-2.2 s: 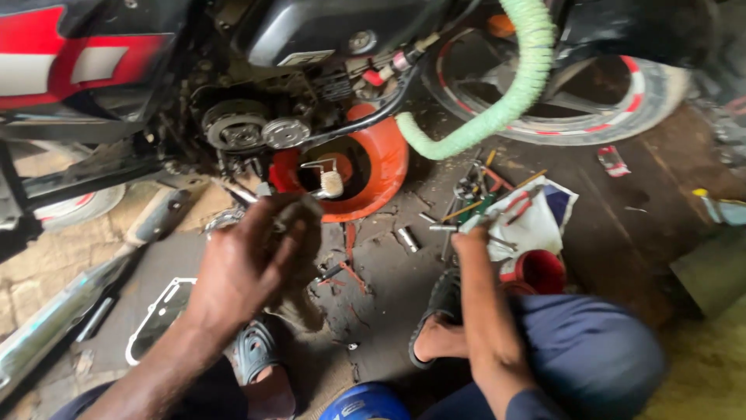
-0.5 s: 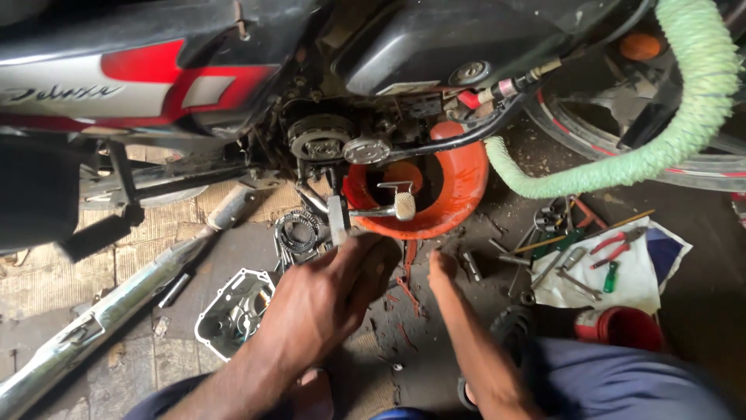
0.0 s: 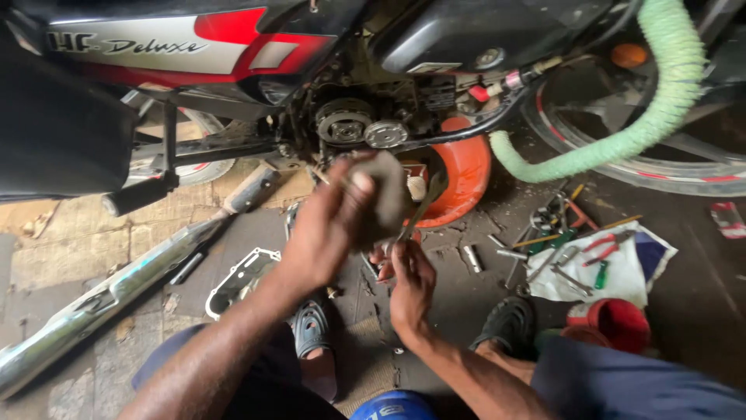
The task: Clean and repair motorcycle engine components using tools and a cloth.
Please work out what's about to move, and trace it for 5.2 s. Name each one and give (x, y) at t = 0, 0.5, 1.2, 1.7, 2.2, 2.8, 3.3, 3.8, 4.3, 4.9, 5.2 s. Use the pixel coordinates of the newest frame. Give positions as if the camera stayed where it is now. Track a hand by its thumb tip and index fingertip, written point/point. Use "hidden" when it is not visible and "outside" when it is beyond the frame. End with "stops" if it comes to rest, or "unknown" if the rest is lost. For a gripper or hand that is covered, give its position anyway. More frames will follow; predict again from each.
dirty grey-brown cloth: (382, 196) (377, 198) (411, 219) (372, 184) (362, 185) (391, 205) (396, 199) (393, 204) (395, 212) (390, 209) (379, 197)
silver open-end wrench: (417, 217) (431, 216) (455, 214) (349, 280) hidden hidden hidden (547, 269) hidden hidden hidden
left hand: (371, 189)/(374, 159) (381, 194)/(359, 144) (426, 230)/(415, 203) (377, 194)/(362, 169) (372, 180)/(360, 154) (387, 223)/(398, 170) (371, 228)/(399, 209) (371, 211)/(391, 181) (367, 231)/(388, 190) (374, 217)/(382, 182) (391, 216)/(370, 180)
right hand: (402, 247)/(388, 253) (366, 258)/(354, 271) (416, 242)/(422, 218) (396, 243)/(427, 203) (396, 241)/(384, 243) (411, 236)/(400, 229) (415, 233)/(407, 222) (550, 241)/(548, 244) (476, 259)/(480, 256) (423, 258)/(423, 266) (387, 245)/(378, 247)

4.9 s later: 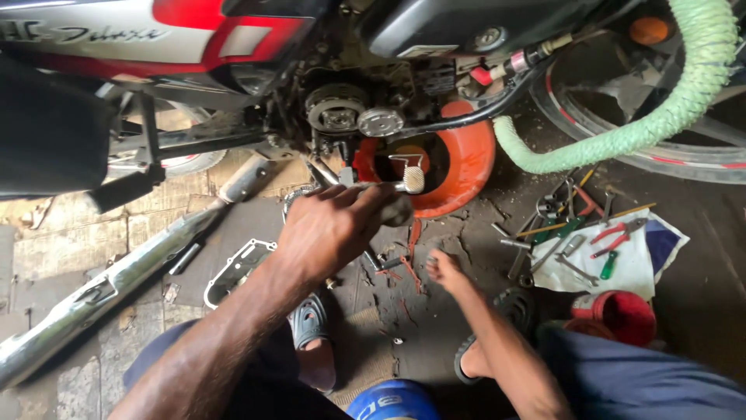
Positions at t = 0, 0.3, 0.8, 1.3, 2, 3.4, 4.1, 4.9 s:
dirty grey-brown cloth: (394, 210) (383, 198) (368, 170) (415, 196) (408, 220) (410, 197) (413, 186) (407, 188)
left hand: (377, 218)/(386, 181) (395, 218)/(373, 178) (357, 182)/(334, 130) (407, 238)/(392, 182) (375, 224)/(398, 186) (392, 224)/(379, 145) (387, 241)/(418, 221) (398, 259)/(407, 242)
right hand: (433, 250)/(433, 258) (393, 242)/(384, 243) (390, 250)/(380, 257) (411, 244)/(408, 233) (446, 211)/(438, 187) (474, 181)/(451, 175) (427, 187)/(405, 185) (424, 193)/(409, 184)

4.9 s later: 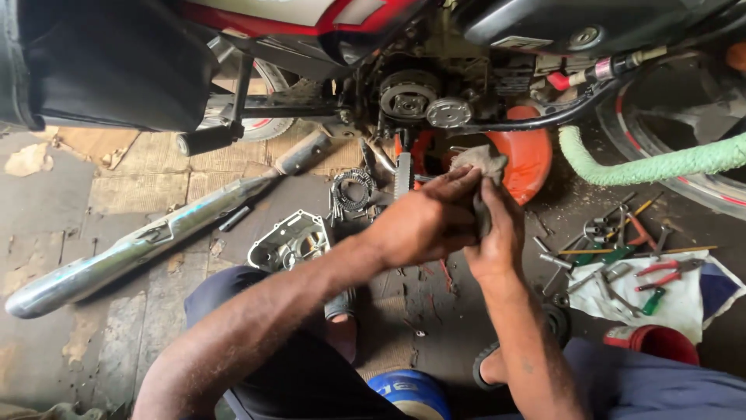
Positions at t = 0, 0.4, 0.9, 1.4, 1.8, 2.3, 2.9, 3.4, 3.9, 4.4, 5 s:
dirty grey-brown cloth: (480, 175) (470, 181) (407, 212) (409, 188) (409, 142) (423, 161) (420, 178) (427, 184) (440, 202) (434, 219) (442, 213)
oil dipstick with threaded cap: hidden hidden hidden (368, 187) (430, 128) (423, 162) (452, 163) (447, 175) (456, 196) (455, 227) (469, 237)
left hand: (463, 240)/(474, 226) (379, 240)/(373, 242) (375, 255)/(372, 255) (361, 202)/(354, 184) (391, 196)/(394, 161) (389, 204)/(391, 187) (405, 211)/(403, 199) (416, 210)/(419, 211) (423, 221)/(423, 232) (414, 246)/(410, 266) (414, 245)/(423, 264)
right hand: (493, 184)/(478, 174) (515, 168)/(494, 153) (444, 186)/(419, 180) (455, 158)/(428, 150) (425, 154)/(420, 141) (429, 162)/(428, 147) (424, 186)/(409, 173) (431, 199)/(421, 198) (445, 214)/(436, 204) (445, 245)/(435, 240) (451, 249)/(442, 237)

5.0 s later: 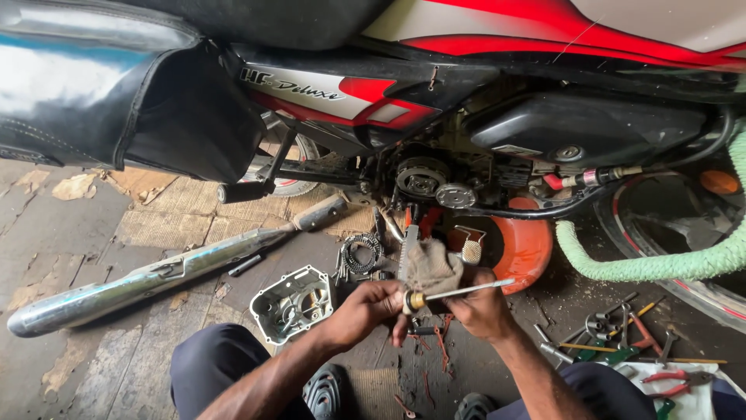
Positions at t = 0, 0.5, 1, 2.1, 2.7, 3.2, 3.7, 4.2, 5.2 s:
dirty grey-brown cloth: (431, 268) (420, 272) (513, 240) (466, 265) (425, 278) (421, 279) (483, 255) (433, 282) (417, 294)
oil dipstick with threaded cap: (452, 293) (439, 264) (451, 269) (435, 294) (450, 260) (445, 275) (411, 252) (417, 260) (427, 275)
left hand: (401, 294)/(408, 313) (396, 301)/(395, 285) (404, 288)/(404, 294) (409, 301)/(411, 305) (408, 291)/(406, 297) (404, 315)/(399, 296) (389, 294)/(397, 284) (412, 323)/(406, 303) (406, 297)/(400, 288)
right hand: (436, 303)/(429, 291) (421, 285)/(422, 292) (524, 224)/(504, 216) (492, 243)/(461, 238) (430, 273)/(418, 276) (430, 279)/(419, 292) (514, 245)/(487, 236) (442, 270)/(432, 273) (408, 305)/(408, 286)

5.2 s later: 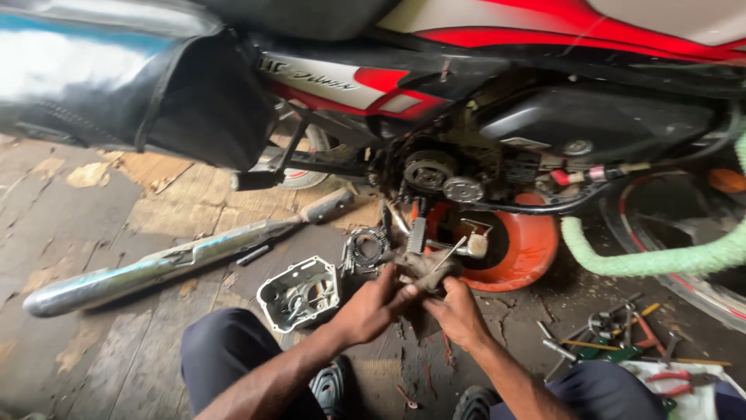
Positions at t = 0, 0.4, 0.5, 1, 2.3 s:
dirty grey-brown cloth: (424, 286) (421, 290) (421, 293) (424, 292) (460, 265)
oil dipstick with threaded cap: (436, 267) (408, 264) (408, 263) (412, 263) hidden
left hand: (414, 287)/(408, 278) (413, 287)/(409, 279) (409, 286)/(409, 281) (398, 279)/(403, 278) (373, 265)/(371, 261)
right hand: (415, 296)/(415, 278) (417, 302)/(420, 296) (413, 303)/(417, 295) (418, 287)/(411, 284) (462, 252)/(457, 249)

